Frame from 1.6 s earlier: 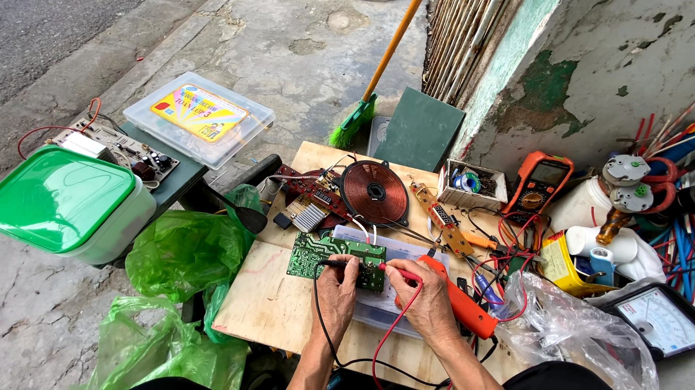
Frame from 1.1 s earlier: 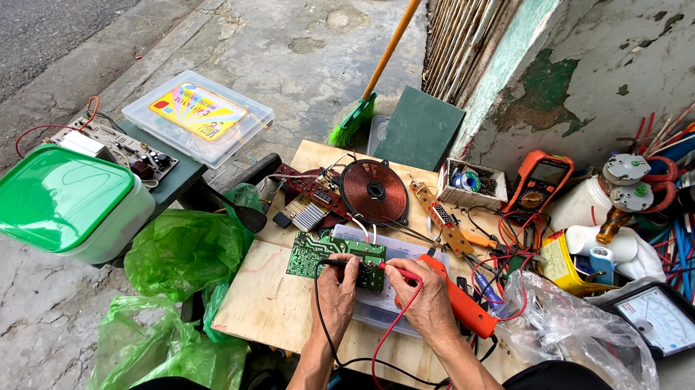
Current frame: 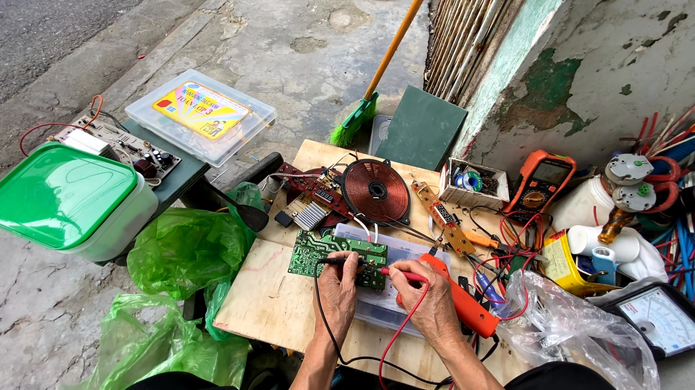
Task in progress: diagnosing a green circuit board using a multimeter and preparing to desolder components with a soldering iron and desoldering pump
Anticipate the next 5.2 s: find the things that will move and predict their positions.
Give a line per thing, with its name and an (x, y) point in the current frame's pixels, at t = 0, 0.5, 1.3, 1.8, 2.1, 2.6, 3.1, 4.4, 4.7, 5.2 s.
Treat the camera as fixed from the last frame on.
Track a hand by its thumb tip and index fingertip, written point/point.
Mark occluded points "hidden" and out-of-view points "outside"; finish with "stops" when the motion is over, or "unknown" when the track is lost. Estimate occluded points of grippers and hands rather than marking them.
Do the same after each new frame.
black multimeter probe: (336, 260) (338, 260) (267, 241) (263, 236) (257, 263) (280, 256) stops
red multimeter probe: (406, 275) (405, 273) (296, 262) (272, 247) (301, 259) stops
green circuit board: (338, 256) (338, 256) (338, 256) (338, 256) (338, 256) (345, 259) (373, 264) (364, 260) (365, 261) (379, 257)
orange soldering gun: (456, 294) (456, 294) (423, 289) (429, 286) (461, 277) (541, 261) (439, 295) (434, 297) (434, 299) (452, 304)
left hand: (352, 255)/(358, 262) (354, 255)/(359, 259) (285, 240)/(284, 240) (275, 249)/(263, 237) (245, 274)/(256, 238) (361, 288)/(348, 230) (379, 291)/(373, 243) (353, 286)/(365, 237) (353, 286)/(364, 237) (490, 233)/(488, 206)
right hand: (394, 272)/(391, 276) (391, 272)/(388, 268) (420, 290)/(428, 254) (447, 314)/(451, 277) (461, 303)/(473, 273) (506, 279)/(507, 285) (456, 313)/(453, 289) (450, 324)/(450, 281) (448, 323)/(452, 281) (512, 279)/(531, 241)

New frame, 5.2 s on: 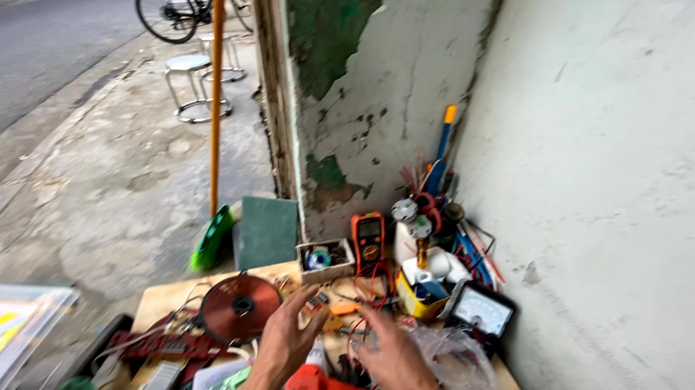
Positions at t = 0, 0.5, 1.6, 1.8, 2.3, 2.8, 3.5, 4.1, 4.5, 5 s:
blue and yellow desoldering pump: (440, 160) (440, 160) (447, 106) (385, 210) (290, 362) outside outside outside outside outside
left hand: (324, 314)/(318, 288) (429, 154)/(430, 143) (407, 157)/(396, 141) (323, 235)/(327, 240) (185, 355)/(209, 343) (147, 377)/(158, 369) (203, 368)/(214, 364) (218, 353)/(236, 347) (217, 356)/(233, 350) (147, 370)/(160, 360)
right hand: (359, 344)/(362, 301) (460, 144)/(466, 136) (455, 89)/(457, 81) (404, 192)/(407, 188) (315, 374)/(322, 367) outside (267, 377)/outside (274, 380)/outside (280, 385)/outside outside

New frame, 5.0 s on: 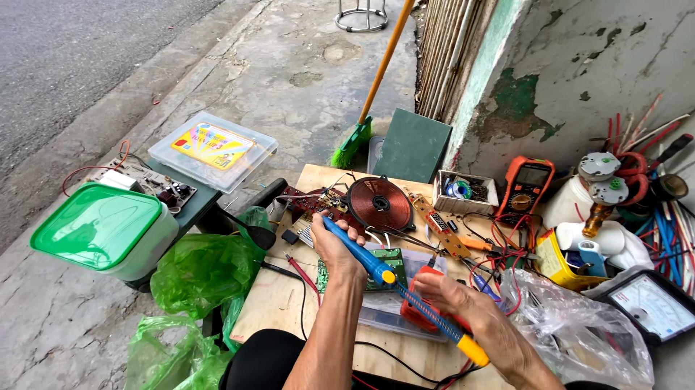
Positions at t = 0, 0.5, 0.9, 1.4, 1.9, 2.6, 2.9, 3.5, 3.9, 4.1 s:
blue and yellow desoldering pump: (389, 278) (382, 258) (392, 252) (392, 252) (406, 209) (437, 232) (430, 222) (432, 258) (425, 280) (424, 280)
left hand: (321, 217)/(329, 214) (338, 210)/(357, 198) (341, 201)/(361, 201) (353, 199)/(374, 196) (392, 220)/(391, 185) (442, 243)/(443, 212) (389, 209)/(392, 185) (343, 212)/(352, 206) (349, 210)/(366, 198) (346, 212)/(362, 205)
right hand: (443, 279)/(415, 279) (391, 296)/(396, 269) (398, 287)/(414, 259) (400, 286)/(400, 295) (415, 232)/(423, 199) (438, 239)/(437, 208) (435, 238)/(429, 212) (400, 255)/(401, 226) (400, 262)/(393, 266) (399, 263)/(400, 281)

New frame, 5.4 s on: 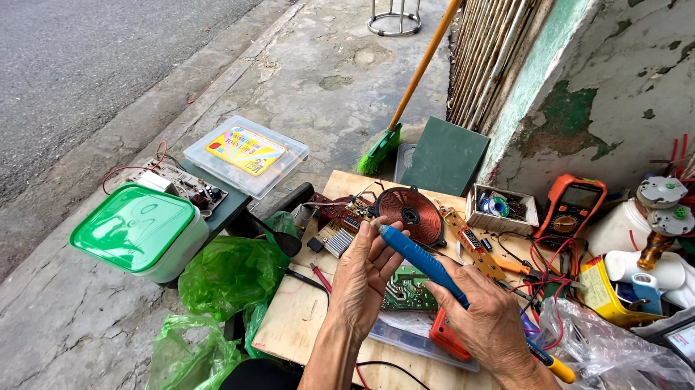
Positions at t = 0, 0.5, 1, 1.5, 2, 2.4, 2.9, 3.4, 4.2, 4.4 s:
orange soldering gun: (451, 331) (451, 331) (451, 331) (451, 331) (451, 331) (451, 331) (451, 331) (470, 324) (602, 220) (581, 195)
blue and yellow desoldering pump: (462, 297) (448, 287) (464, 289) (463, 228) (492, 230) (440, 230) (397, 209) (330, 209) (339, 230) (360, 225)
left hand: (366, 225)/(386, 220) (379, 227)/(389, 223) (407, 243)/(404, 225) (380, 235)/(374, 235) (437, 280)/(425, 264) (456, 253)/(463, 249) (431, 221)/(403, 214) (350, 202)/(346, 208) (346, 214)/(358, 226) (372, 210)/(376, 224)
right hand: (430, 288)/(438, 257) (427, 294)/(426, 270) (436, 288)/(441, 256) (463, 268)/(466, 262) (462, 251)/(452, 243) (432, 261)/(440, 266) (428, 281)/(429, 256) (481, 350)/(482, 298) (551, 245)/(553, 246) (546, 229)/(550, 237)

